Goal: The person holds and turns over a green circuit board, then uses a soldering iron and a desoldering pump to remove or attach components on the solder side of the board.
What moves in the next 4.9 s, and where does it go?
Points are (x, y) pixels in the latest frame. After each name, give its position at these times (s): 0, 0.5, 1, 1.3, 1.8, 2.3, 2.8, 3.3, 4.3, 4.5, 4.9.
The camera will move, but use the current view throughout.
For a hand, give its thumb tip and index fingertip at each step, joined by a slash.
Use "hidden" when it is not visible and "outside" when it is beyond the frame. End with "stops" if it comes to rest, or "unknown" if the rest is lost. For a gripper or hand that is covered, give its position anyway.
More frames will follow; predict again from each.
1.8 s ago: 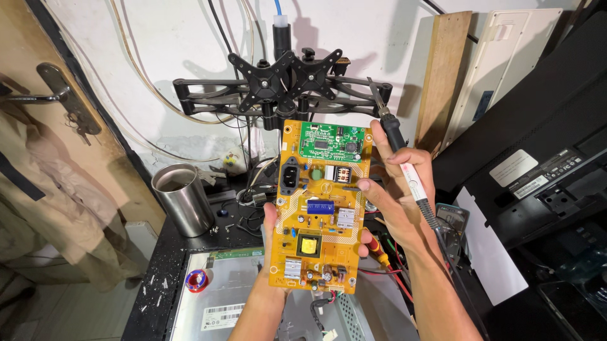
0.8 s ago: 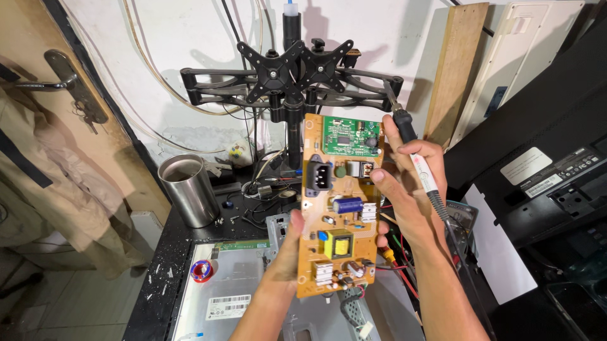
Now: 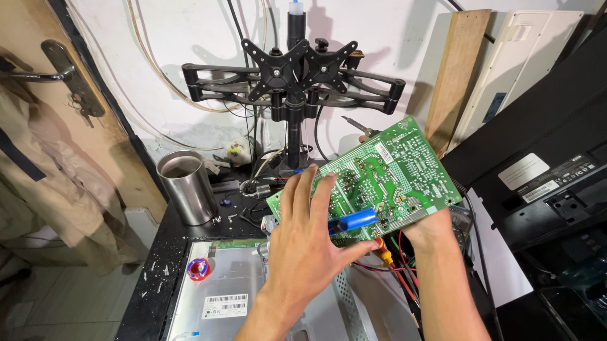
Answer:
green and orange circuit board: (368, 186) (372, 180) (315, 185) (318, 195) (333, 194) (332, 201) (331, 197) (329, 200) (318, 200) stops
soldering iron: (372, 135) (437, 164) (426, 152) (418, 158) (414, 148) (410, 148) (407, 148) (407, 151) (397, 153) stops
blue and silver desoldering pump: (340, 225) (325, 216) (320, 241) (317, 254) (313, 275) (309, 281) hidden hidden hidden hidden hidden
left hand: (375, 248)/(328, 173) (372, 244)/(319, 166) (249, 190)/(344, 186) (255, 194)/(347, 188) (288, 202)/(348, 196) (288, 206)/(355, 200) (285, 197)/(351, 198) (283, 196)/(346, 200) (265, 183)/(342, 193) (264, 182)/(344, 191) (267, 180)/(343, 185)
right hand: (404, 153)/(385, 138) (415, 156)/(405, 137) (376, 176)/(413, 168) (369, 176)/(402, 166) (358, 170)/(395, 153) (355, 175)/(391, 154) (353, 176)/(391, 158) (354, 173)/(390, 157) (360, 172)/(384, 164) (361, 177)/(382, 165) (353, 184)/(382, 163)

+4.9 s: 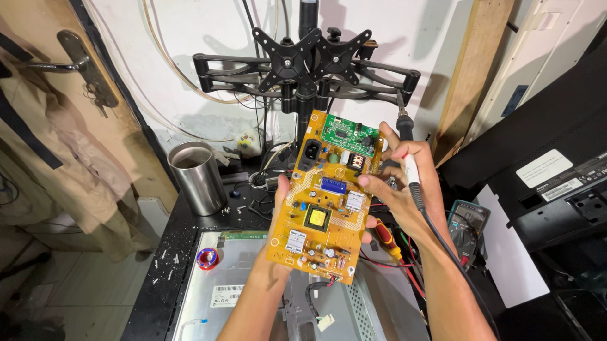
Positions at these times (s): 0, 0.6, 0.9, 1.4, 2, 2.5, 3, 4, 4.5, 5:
green and orange circuit board: (325, 193) (357, 195) (369, 182) (335, 182) (314, 179) (314, 178) (315, 176) (311, 171) (341, 158) (344, 152)
soldering iron: (408, 145) (408, 149) (406, 148) (403, 148) (394, 154) (383, 156) (384, 156) (363, 164) (396, 166) (402, 154)
blue and silver desoldering pump: hidden (323, 209) (333, 207) (316, 192) (315, 268) (317, 267) (322, 264) (296, 191) (275, 189) (273, 191)
left hand: (277, 171)/(354, 178) (350, 226)/(328, 167) (373, 240)/(321, 158) (331, 203)/(324, 162) (262, 171)/(340, 169) (261, 172)/(328, 165) (266, 172)/(330, 164) (330, 188)/(281, 166) (290, 171)/(274, 160) (289, 172)/(279, 161)
right hand: (364, 178)/(395, 156) (381, 175)/(401, 152) (393, 153)/(383, 137) (391, 161)/(405, 156) (364, 187)/(386, 165) (349, 204)/(373, 171) (353, 195)/(372, 169) (334, 208)/(356, 177) (361, 196)/(386, 165) (377, 181)/(402, 160)

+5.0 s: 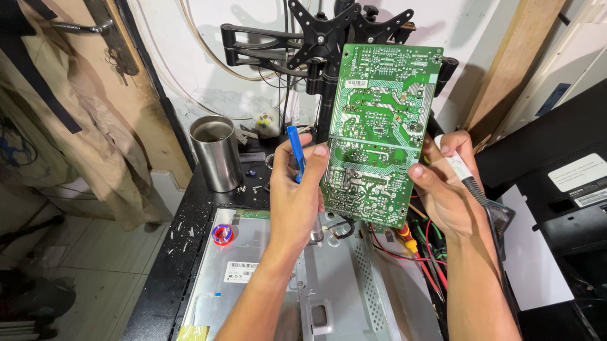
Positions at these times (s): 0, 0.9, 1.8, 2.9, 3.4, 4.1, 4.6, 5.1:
green and orange circuit board: (379, 134) (384, 133) (355, 148) (340, 148) (337, 149) (356, 160) (371, 179) (359, 203)
soldering iron: (442, 142) (449, 144) (424, 147) (418, 161) (427, 162) (476, 143) (465, 148) (439, 159)
blue and silver desoldering pump: (300, 169) (303, 174) (337, 185) (336, 240) (336, 244) (334, 259) (310, 257) (327, 216)
left hand: (320, 150)/(308, 139) (327, 157)/(326, 141) (365, 183)/(334, 143) (288, 156)/(341, 162) (279, 157)/(340, 161) (285, 152)/(379, 155) (341, 179)/(373, 169) (342, 259)/(329, 168)
right hand: (411, 169)/(441, 148) (420, 166)/(450, 148) (399, 170)/(420, 164) (377, 185)/(410, 180) (384, 183)/(417, 182) (430, 155)/(456, 161) (453, 140)/(454, 145) (435, 146)/(432, 152)

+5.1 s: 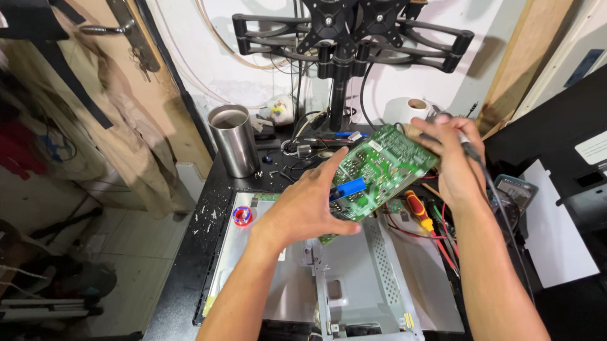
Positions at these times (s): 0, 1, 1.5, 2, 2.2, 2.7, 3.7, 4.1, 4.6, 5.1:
green and orange circuit board: (372, 176) (344, 213) stops
soldering iron: (453, 131) (419, 174) (396, 181) (410, 173) (413, 171) (417, 174) (393, 172) (398, 145) (390, 154) (381, 156)
blue and silver desoldering pump: (341, 191) (310, 183) (249, 176) (215, 189) (217, 203) (245, 212) (278, 223) stops
red and blue solder wire spool: (242, 216) (242, 216) (242, 216) (242, 216) hidden hidden (242, 212) (241, 190) hidden hidden
left hand: (357, 231)/(342, 145) (330, 190)/(317, 156) (246, 151)/(247, 134) (229, 161)/(234, 153) (254, 182)/(253, 180) (276, 203)/(262, 197) (249, 223)/(247, 211) (231, 183)/(243, 178) (287, 174)/(295, 163) (293, 184)/(303, 169)
right hand: (448, 118)/(446, 124) (397, 187)/(407, 185) (393, 191)/(394, 171) (411, 182)/(418, 171) (415, 177)/(417, 168) (424, 173)/(418, 176) (411, 171)/(406, 167) (408, 142)/(398, 141) (393, 147)/(385, 147) (385, 148)/(397, 131)

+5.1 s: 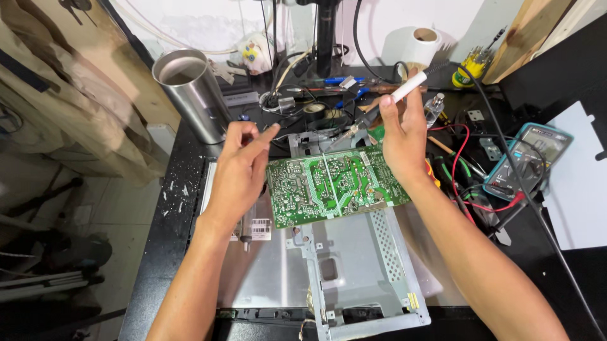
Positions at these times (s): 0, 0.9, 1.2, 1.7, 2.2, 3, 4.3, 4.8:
soldering iron: (379, 107) (371, 111) (373, 112) (369, 110) (369, 111) (368, 112) (368, 110) (373, 109)
left hand: (268, 150)/(278, 130) (291, 163)/(292, 154) (291, 163)/(292, 154) (290, 164)/(292, 155) (291, 165)/(293, 156) (292, 167)/(295, 158) (295, 167)/(298, 158) (286, 162)/(293, 148)
right hand: (386, 96)/(402, 71) (376, 102)/(399, 75) (377, 102)/(399, 76) (373, 101)/(395, 76) (372, 102)/(393, 77) (371, 101)/(396, 74) (373, 100)/(393, 75) (377, 98)/(396, 74)

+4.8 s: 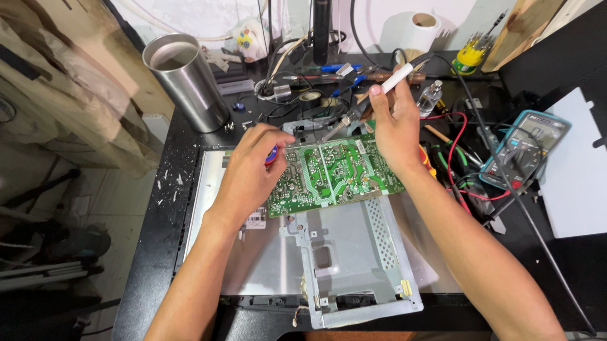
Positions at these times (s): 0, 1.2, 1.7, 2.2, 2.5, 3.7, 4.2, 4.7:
red and blue solder wire spool: (271, 155) (280, 165) (281, 166) (284, 166) (286, 168) (290, 167) (292, 157) (294, 147)
left hand: (282, 152)/(289, 138) (290, 163)/(295, 152) (291, 164)/(295, 153) (292, 164)/(298, 154) (292, 164)/(299, 156) (298, 165)/(303, 154) (290, 148)/(296, 139) (301, 148)/(306, 137)

